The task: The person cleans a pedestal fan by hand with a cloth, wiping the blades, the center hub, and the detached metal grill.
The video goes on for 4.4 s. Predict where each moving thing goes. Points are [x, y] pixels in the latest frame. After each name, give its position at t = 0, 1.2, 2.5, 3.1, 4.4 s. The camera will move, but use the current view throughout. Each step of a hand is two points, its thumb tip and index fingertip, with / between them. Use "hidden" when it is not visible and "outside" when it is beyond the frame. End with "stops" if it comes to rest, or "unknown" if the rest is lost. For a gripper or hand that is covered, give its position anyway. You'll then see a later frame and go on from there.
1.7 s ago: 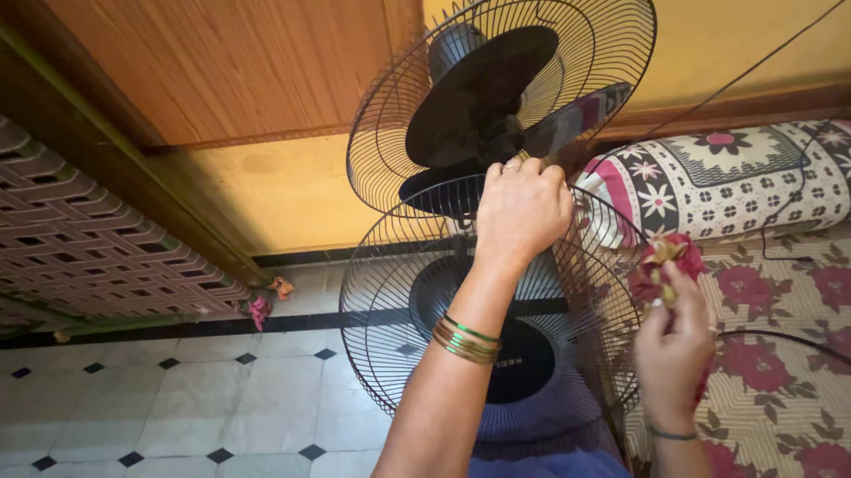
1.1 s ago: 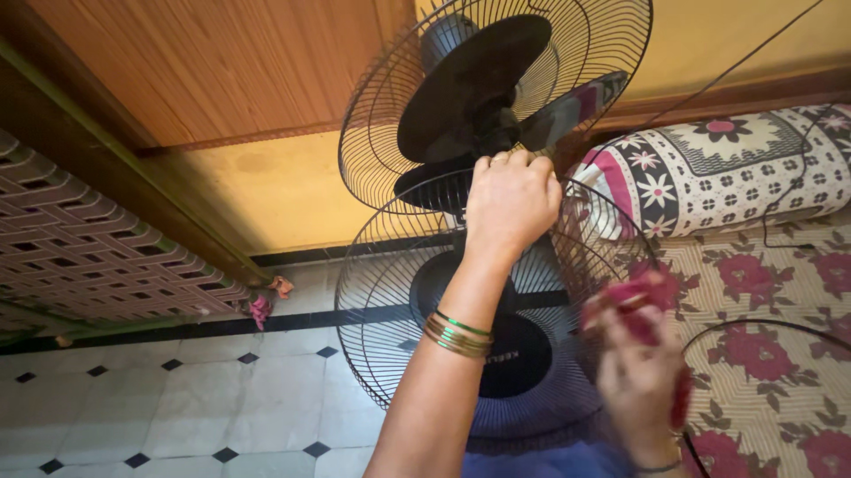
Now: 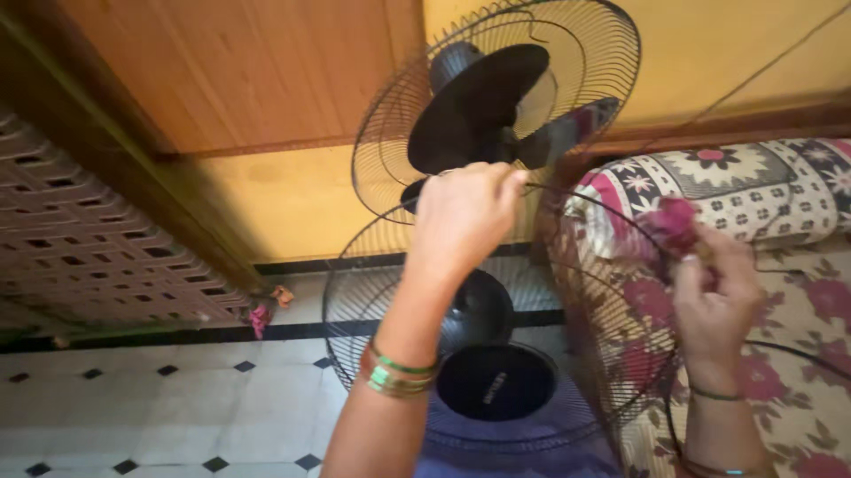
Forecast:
round black wire fan grill with logo disc: [503, 319] [547, 314] [619, 303] [635, 310] [618, 307]
pink and yellow cloth: [675, 231] [592, 352] [766, 196] [716, 329] outside
left hand: [517, 179]/[500, 193] [552, 179]/[544, 183] [674, 168]/[651, 176] [710, 181]/[687, 184] [713, 179]/[686, 185]
right hand: [699, 261]/[699, 237] [565, 372]/[537, 339] [746, 238]/[745, 186] [662, 372]/[684, 326] [803, 346]/[825, 290]

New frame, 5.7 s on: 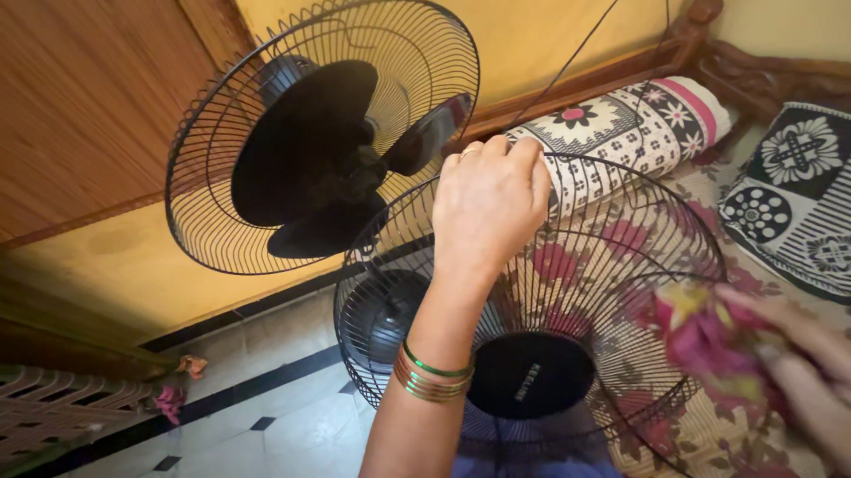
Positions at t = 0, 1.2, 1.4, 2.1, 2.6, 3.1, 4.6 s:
round black wire fan grill with logo disc: [529, 303] [509, 305] [508, 303] [502, 298] [494, 296] [539, 309] [479, 306]
pink and yellow cloth: [711, 339] [641, 319] [589, 372] [648, 277] [659, 343] [771, 243] [606, 270]
left hand: [540, 157]/[525, 163] [522, 156]/[505, 163] [516, 154]/[501, 161] [507, 153]/[493, 163] [458, 155]/[454, 148] [343, 295]/[354, 281] [536, 158]/[501, 160]
right hand: [750, 326]/[718, 273] [615, 340]/[608, 301] [570, 395]/[552, 366] [610, 297]/[596, 251] [629, 363]/[628, 338] [763, 265]/[821, 207] [568, 301]/[599, 255]

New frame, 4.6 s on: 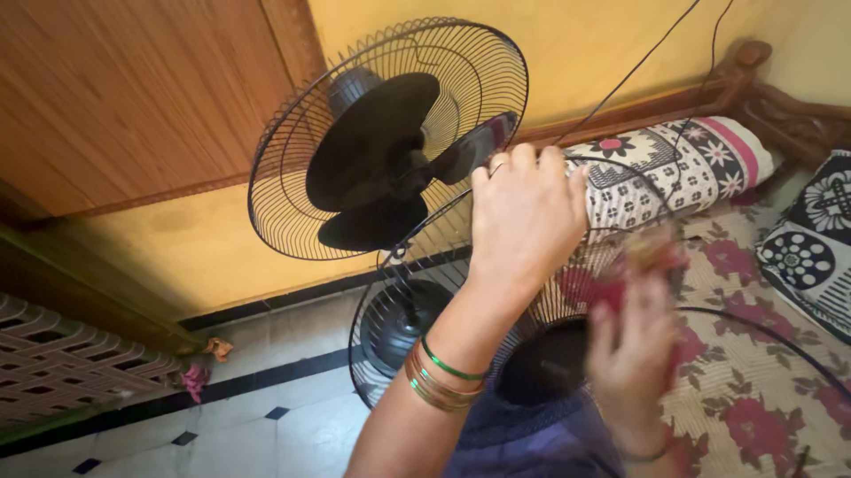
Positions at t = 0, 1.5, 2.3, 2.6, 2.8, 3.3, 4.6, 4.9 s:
round black wire fan grill with logo disc: [519, 299] [570, 313] [558, 309] [561, 308] [559, 310] [557, 311] [580, 320] [577, 318]
pink and yellow cloth: [641, 281] [679, 308] [676, 285] [683, 288] [678, 294] [680, 289] [719, 245] [717, 255]
left hand: [588, 167]/[553, 167] [661, 200]/[607, 161] [627, 236]/[577, 166] [635, 239]/[581, 168] [635, 241]/[581, 168] [642, 239]/[580, 159] [648, 206]/[614, 176] [657, 209]/[616, 178]
right hand: [601, 308]/[635, 266] [662, 341]/[704, 298] [801, 380]/[829, 304] [716, 376]/[731, 322] [719, 366]/[742, 329] [699, 386]/[721, 352] [712, 258]/[731, 202] [670, 267]/[736, 211]

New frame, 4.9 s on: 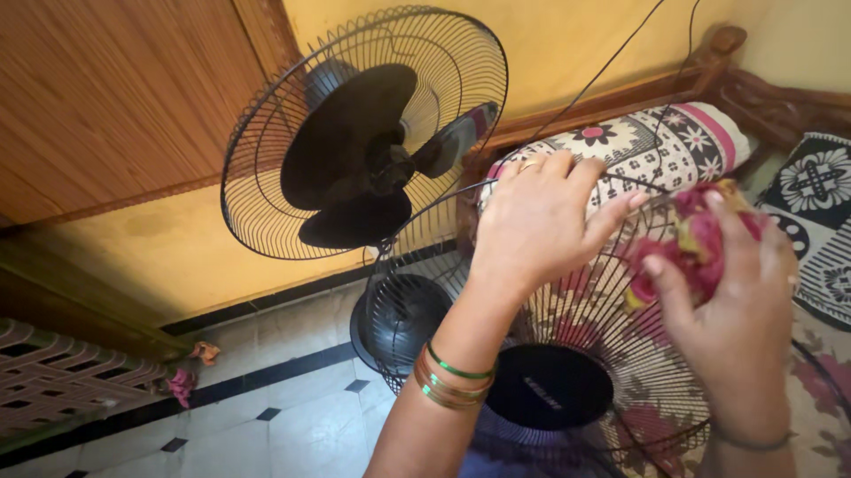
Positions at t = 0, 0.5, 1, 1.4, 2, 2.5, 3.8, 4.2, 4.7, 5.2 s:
round black wire fan grill with logo disc: [558, 316] [561, 316] [536, 321] [519, 315] [505, 317] [502, 315] [504, 311] [509, 313] [511, 310] [504, 301]
pink and yellow cloth: [698, 246] [597, 361] [707, 251] [541, 361] [670, 258] [557, 365] [689, 313] [670, 361] [721, 273] [599, 292]
left hand: [637, 201]/[594, 169] [629, 194]/[585, 167] [599, 210]/[559, 170] [530, 196]/[502, 167] [505, 201]/[485, 170] [500, 194]/[479, 168] [485, 196]/[467, 171] [426, 209]/[416, 188] [515, 186]/[496, 181] [524, 174]/[500, 170]
right hand: [651, 260]/[717, 201] [554, 395]/[559, 353] [685, 265]/[741, 212] [540, 405]/[516, 364] [656, 278]/[688, 228] [539, 410]/[523, 366] [689, 323]/[695, 297] [702, 362]/[664, 338] [738, 270]/[740, 251] [571, 339]/[556, 290]

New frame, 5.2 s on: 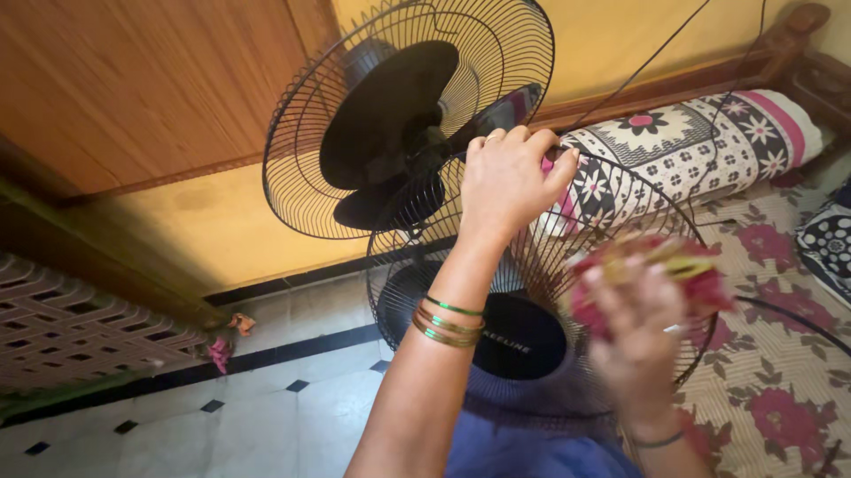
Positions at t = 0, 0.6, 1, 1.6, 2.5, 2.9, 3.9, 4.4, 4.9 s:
round black wire fan grill with logo disc: [543, 284] [540, 282] [545, 282] [543, 282] [547, 283] [591, 318] [450, 310] [501, 313] [528, 299]
pink and yellow cloth: [645, 281] [697, 252] [620, 317] [694, 280] [733, 292] [720, 404] [585, 368] [650, 285] [468, 278]
left hand: [573, 155]/[549, 151] [583, 154]/[557, 142] [581, 155]/[556, 146] [578, 154]/[553, 146] [582, 158]/[558, 150] [640, 201]/[630, 180] [361, 303]/[367, 222] [430, 235]/[424, 197] [448, 219]/[452, 187]
right hand: [610, 328]/[599, 276] [675, 283]/[693, 224] [582, 355]/[572, 314] [658, 315]/[683, 259] [726, 310]/[752, 271] [750, 385]/[757, 340] [595, 374]/[595, 342] [655, 295]/[689, 254] [466, 299]/[461, 283]

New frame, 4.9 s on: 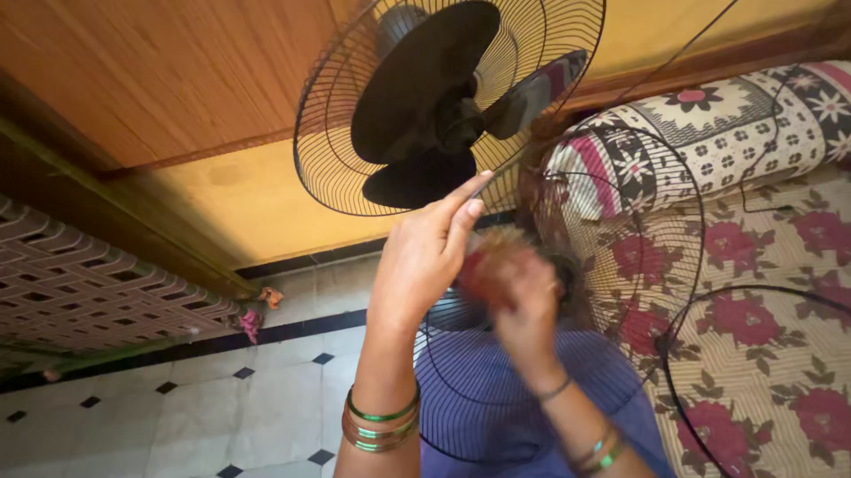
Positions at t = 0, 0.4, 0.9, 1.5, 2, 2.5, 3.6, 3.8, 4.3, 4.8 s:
round black wire fan grill with logo disc: [558, 292] [555, 283] [570, 285] [571, 288] [576, 286] [564, 291] [569, 287] [584, 284] [566, 291] [575, 280]
pink and yellow cloth: [495, 266] [571, 348] [510, 281] [594, 272] [544, 273] [557, 308] [529, 353] [557, 320] [547, 351] [537, 333]
left hand: [477, 203]/[484, 170] [447, 198]/[452, 183] [486, 192]/[487, 172] [489, 202]/[488, 181] [486, 203]/[487, 180] [485, 202]/[486, 178] [487, 201]/[487, 181] [505, 205]/[505, 181] [491, 207]/[491, 183] [522, 216]/[517, 186]
right hand: [491, 287]/[487, 270] [584, 365]/[564, 338] [521, 295]/[504, 266] [601, 278]/[589, 240] [563, 286]/[548, 246] [568, 289]/[580, 264] [533, 346]/[540, 314] [589, 292]/[563, 268] [553, 356]/[559, 322] [543, 333]/[557, 309]

